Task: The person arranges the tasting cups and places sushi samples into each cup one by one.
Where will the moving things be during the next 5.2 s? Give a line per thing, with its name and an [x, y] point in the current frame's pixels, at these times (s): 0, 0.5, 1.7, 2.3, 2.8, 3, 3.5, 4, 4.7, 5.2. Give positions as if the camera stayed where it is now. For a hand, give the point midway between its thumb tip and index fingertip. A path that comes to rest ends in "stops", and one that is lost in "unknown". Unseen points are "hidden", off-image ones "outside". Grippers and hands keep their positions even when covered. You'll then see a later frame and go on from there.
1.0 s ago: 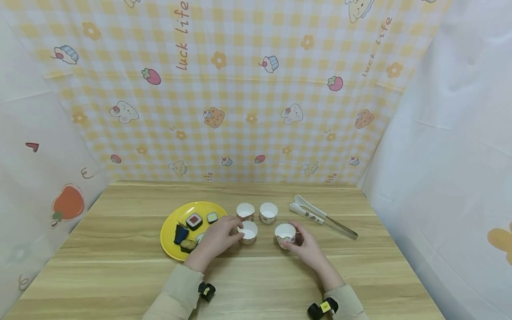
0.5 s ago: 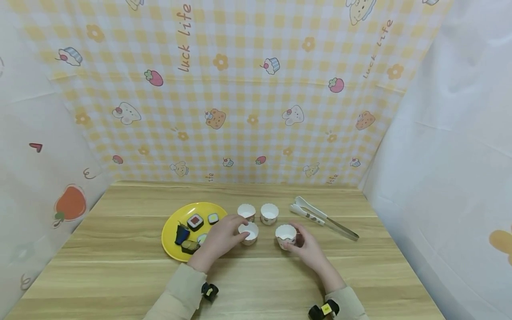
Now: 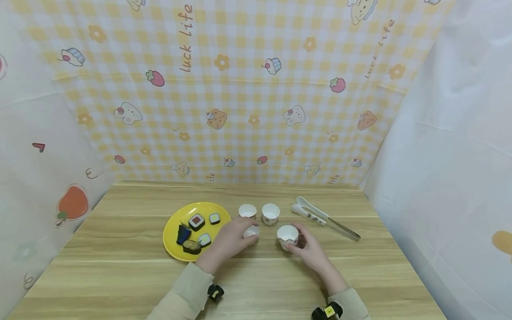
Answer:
white paper cup with pink print: [288, 244] [288, 245] [288, 246] [288, 246] [289, 246] [289, 246] [290, 247] [292, 245] [296, 239] [297, 238]
left hand: [255, 232] [266, 237] [279, 245] [280, 249] [280, 249] [280, 249] [280, 247] [279, 243] [276, 237] [273, 236]

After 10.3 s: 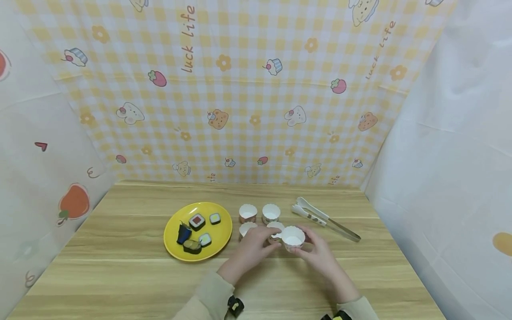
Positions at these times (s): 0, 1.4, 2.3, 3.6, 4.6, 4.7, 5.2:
white paper cup with pink print: [293, 238] [289, 241] [281, 242] [258, 253] [250, 256] stops
left hand: [279, 240] [279, 248] [273, 249] [248, 261] [239, 265] stops
right hand: [290, 239] [286, 242] [291, 239] [323, 225] [332, 221] stops

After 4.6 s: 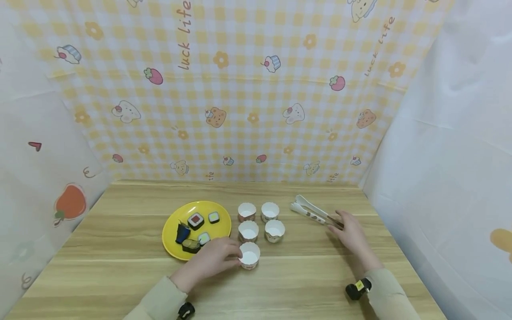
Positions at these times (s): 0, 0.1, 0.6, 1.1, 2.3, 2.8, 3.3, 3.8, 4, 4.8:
metal tongs with white tips: [320, 216] [320, 216] [321, 216] [320, 216] [321, 217] [322, 217] [321, 215] [316, 213] [311, 213] [291, 214]
left hand: [239, 264] [239, 264] [239, 263] [237, 253] [205, 236] [190, 234] [175, 227] [162, 225] stops
right hand: [331, 219] [330, 219] [328, 219] [327, 221] [325, 224] [327, 224] [326, 222] [320, 220] [316, 220] [299, 221]

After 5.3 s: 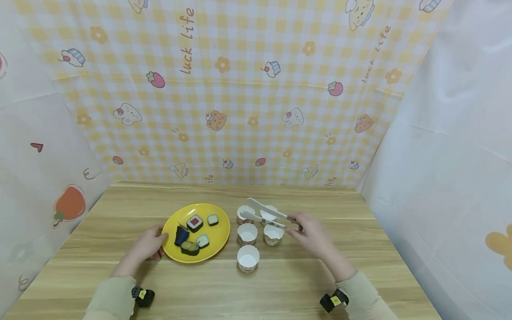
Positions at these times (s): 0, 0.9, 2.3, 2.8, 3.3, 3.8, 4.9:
metal tongs with white tips: [274, 218] [249, 223] [226, 227] [220, 227] [218, 228] [217, 229] [216, 224]
right hand: [284, 226] [258, 229] [235, 232] [232, 233] [229, 237] stops

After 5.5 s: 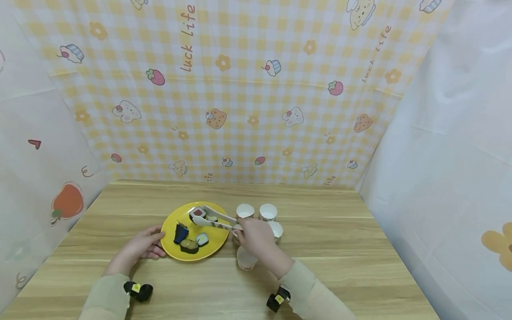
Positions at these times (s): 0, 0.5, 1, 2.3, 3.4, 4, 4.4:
metal tongs with white tips: [222, 221] [229, 219] [241, 217] [260, 216] [268, 213] stops
sushi roll with red center: [198, 214] [205, 211] [218, 207] [237, 206] [246, 205] stops
right hand: [232, 230] [242, 232] [252, 229] [272, 226] [279, 225] stops

